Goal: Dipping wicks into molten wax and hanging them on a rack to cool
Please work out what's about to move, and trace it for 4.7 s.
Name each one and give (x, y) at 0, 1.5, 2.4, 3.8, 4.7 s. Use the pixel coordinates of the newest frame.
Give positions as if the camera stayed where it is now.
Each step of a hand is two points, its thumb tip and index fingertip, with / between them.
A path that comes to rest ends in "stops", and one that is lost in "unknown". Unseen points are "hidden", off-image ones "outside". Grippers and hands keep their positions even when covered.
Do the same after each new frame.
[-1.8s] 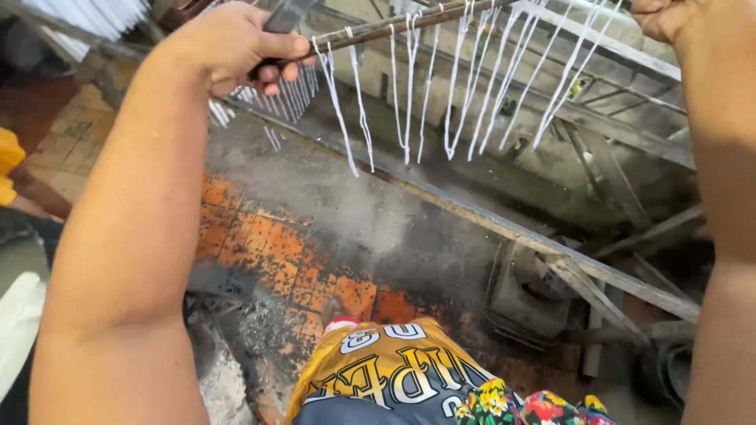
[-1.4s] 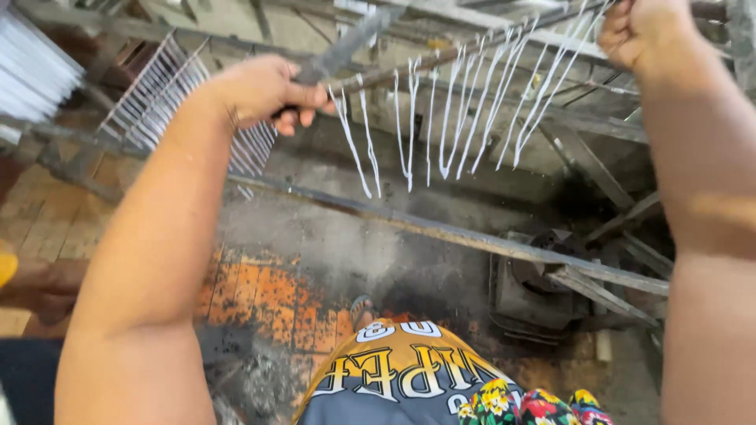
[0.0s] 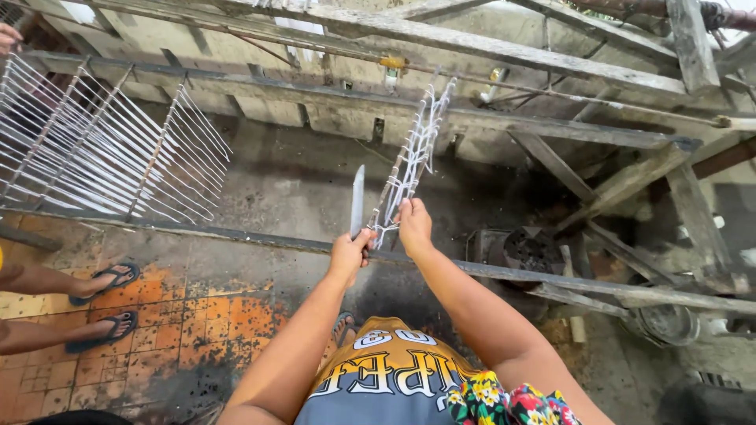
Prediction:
knife with dark handle: (357, 213) (369, 214) (351, 172) (344, 135) (287, 128)
wooden stick with white wicks: (400, 159) (404, 153) (386, 143) (347, 142) (290, 131)
wooden stick with white wicks: (430, 144) (439, 145) (408, 142) (480, 148) (572, 147)
left hand: (369, 231)/(375, 234) (382, 231)/(387, 233) (375, 196)/(370, 201) (350, 150)/(342, 137) (294, 135)/(285, 123)
right hand: (407, 199)/(401, 209) (420, 208)/(418, 215) (393, 212)/(397, 214) (467, 205)/(460, 196) (548, 201)/(542, 195)

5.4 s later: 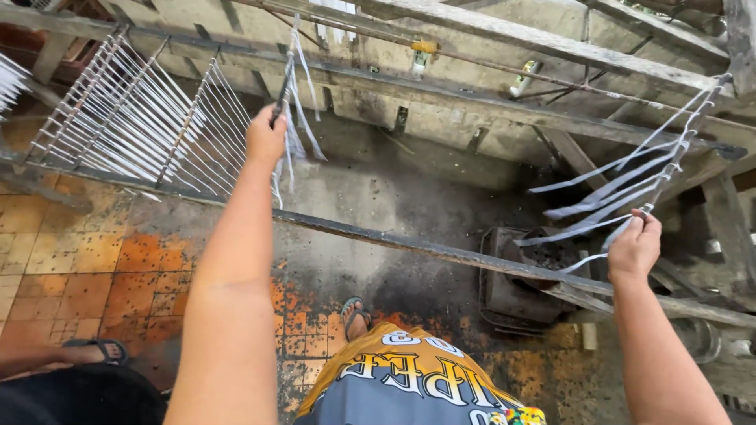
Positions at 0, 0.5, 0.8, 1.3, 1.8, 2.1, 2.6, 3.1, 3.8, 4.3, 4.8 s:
knife with dark handle: (279, 106) (327, 138) (334, 136) (343, 139) (340, 139) (322, 123) (312, 12) (352, 20) (402, 48) (402, 131) (434, 129)
wooden stick with white wicks: (283, 106) (331, 130) (337, 132) (340, 144) (338, 148) (344, 156) stops
wooden stick with white wicks: (678, 156) (607, 134) (602, 133) (598, 128) (596, 118) (592, 114) (550, 93) (524, 119) (556, 154) (647, 101) (720, 88)
left hand: (283, 116)/(279, 103) (330, 147)/(329, 140) (338, 146)/(337, 141) (344, 153)/(340, 147) (347, 150)/(335, 150) (324, 140)/(321, 141) (352, 42)/(353, 41) (399, 66)/(385, 42) (412, 83)/(419, 84) (422, 157)/(423, 138) (422, 173)/(425, 146)
right hand: (639, 217)/(634, 211) (575, 224)/(569, 216) (572, 222)/(566, 213) (568, 210)/(561, 202) (567, 203)/(560, 195) (575, 191)/(567, 184) (607, 160)/(588, 164) (632, 197)/(603, 199) (672, 226)/(636, 227) outside/(727, 214) outside

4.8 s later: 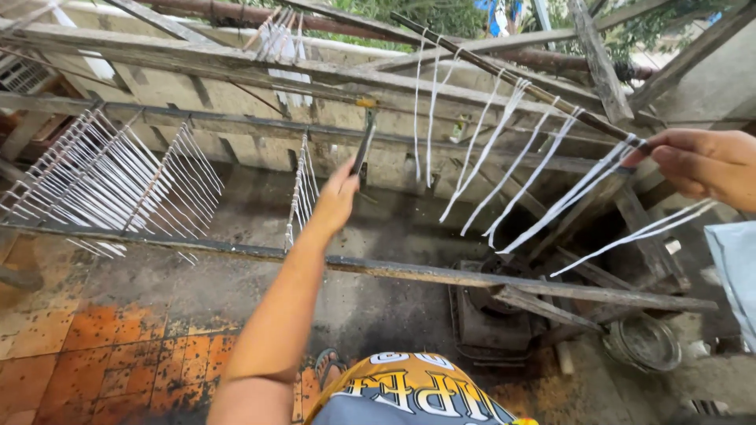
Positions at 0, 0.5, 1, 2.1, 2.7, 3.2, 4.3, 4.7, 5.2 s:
knife with dark handle: (363, 146) (416, 110) (419, 146) (366, 55) (394, 57) (417, 59) (441, 69) (428, 68) (418, 67)
wooden stick with white wicks: (543, 93) (527, 122) (539, 110) (509, 155) (481, 166) (465, 150) (453, 144) (447, 147) (441, 143)
left hand: (357, 181)/(359, 162) (388, 140)/(388, 132) (392, 167)/(397, 164) (394, 112)/(395, 99) (415, 138)/(410, 129) (408, 133)/(396, 132) (428, 137)/(420, 140) (414, 143)/(412, 138) (402, 135)/(397, 135)
right hand: (655, 154)/(628, 166) (620, 177)/(601, 184) (639, 173)/(613, 181) (608, 206)/(585, 215) (576, 203)/(555, 215) (563, 184)/(542, 195) (543, 175)/(529, 184) (539, 178)/(523, 188) (532, 173)/(516, 181)

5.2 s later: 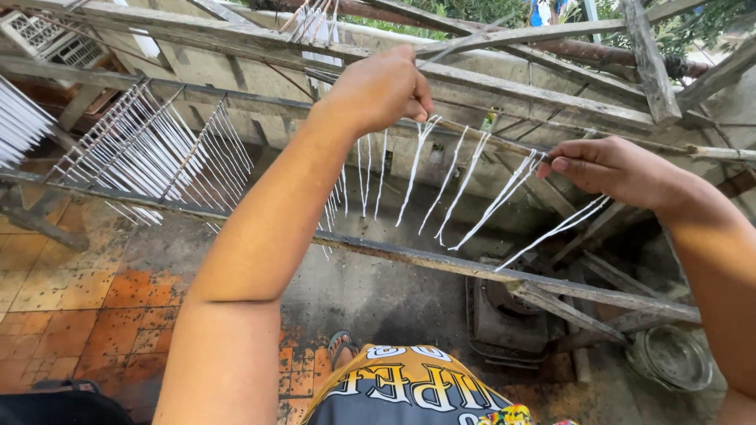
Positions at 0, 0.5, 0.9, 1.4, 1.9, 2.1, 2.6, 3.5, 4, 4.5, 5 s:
knife with dark handle: (449, 50) (399, 57) (407, 138) (411, 167) (391, 174) (424, 115) (422, 197) (439, 118) (449, 129) (447, 125) (441, 138)
wooden stick with white wicks: (467, 130) (463, 123) (469, 111) (476, 89) (485, 91) (483, 94) (505, 82) (491, 119) (485, 123) (484, 122) (479, 118)
left hand: (428, 119)/(423, 119) (398, 113)/(405, 72) (364, 194)/(393, 145) (374, 204)/(404, 169) (361, 216)/(384, 172) (377, 173)/(409, 126) (387, 226)/(417, 197) (398, 178)/(424, 130) (408, 184)/(434, 139) (401, 182)/(433, 136) (390, 194)/(423, 151)
right hand: (560, 166)/(543, 174) (547, 157)/(533, 170) (549, 147)/(536, 161) (568, 139)/(548, 153) (580, 139)/(563, 157) (574, 143)/(560, 159) (595, 134)/(578, 153) (568, 164)/(558, 180) (562, 168)/(555, 185) (559, 166)/(553, 184) (556, 161)/(549, 180)

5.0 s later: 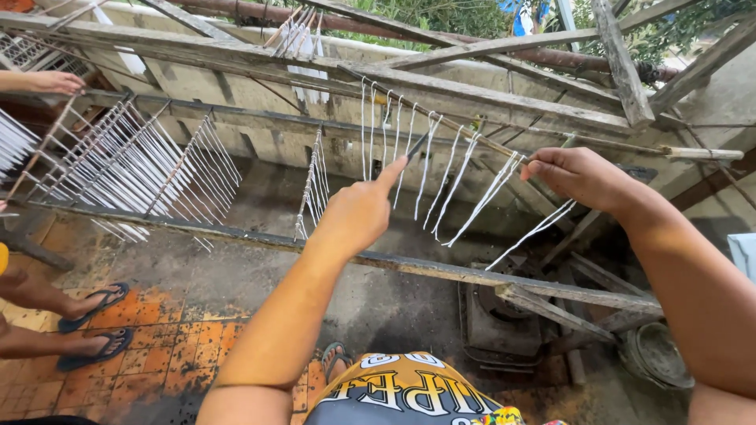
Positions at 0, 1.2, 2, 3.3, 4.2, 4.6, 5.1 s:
knife with dark handle: (417, 145) (408, 151) (410, 161) (395, 164) (375, 249) (402, 140) (402, 138)
wooden stick with white wicks: (456, 125) (454, 121) (452, 123) (453, 119) (458, 119) (443, 136) (439, 136)
left hand: (370, 201)/(401, 159) (378, 199)/(399, 157) (369, 198)/(404, 155) (363, 208)/(384, 169) (349, 263)/(375, 247) (362, 199)/(389, 153) (369, 196)/(389, 150)

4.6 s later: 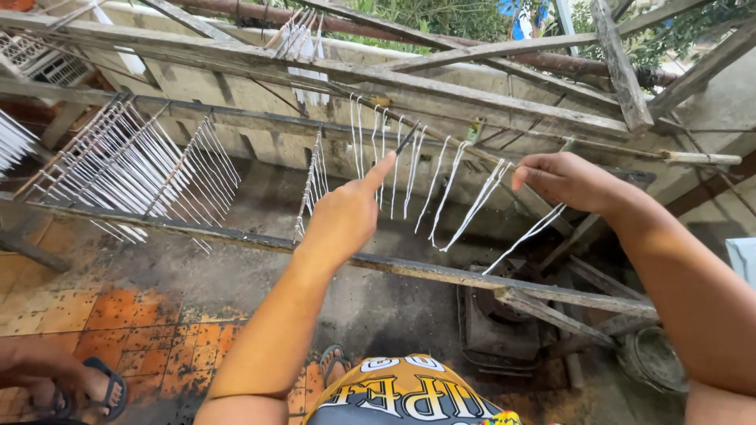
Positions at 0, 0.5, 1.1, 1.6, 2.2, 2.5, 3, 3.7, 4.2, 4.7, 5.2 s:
knife with dark handle: (404, 143) (404, 142) (403, 141) (425, 153) (424, 154) (414, 143) (436, 154) (438, 153) (428, 170) (429, 178) (413, 226)
wooden stick with white wicks: (444, 139) (440, 139) (441, 138) (438, 138) (435, 136) (433, 137) (432, 138) (433, 137) (433, 136) (428, 138) (435, 106)
left hand: (364, 202)/(390, 157) (370, 199)/(390, 153) (370, 196)/(392, 154) (386, 208)/(412, 162) (389, 209)/(413, 162) (381, 204)/(402, 160) (398, 210)/(423, 166) (400, 208)/(424, 165) (384, 226)/(410, 185) (395, 218)/(419, 189) (387, 254)/(405, 235)
right hand: (520, 171)/(519, 192) (517, 173)/(515, 193) (516, 174)/(516, 192) (514, 173)/(515, 193) (509, 174)/(511, 195) (507, 173)/(508, 194) (504, 174)/(505, 194) (505, 173)/(504, 192) (503, 169)/(501, 188) (497, 165)/(499, 185) (511, 148)/(518, 174)

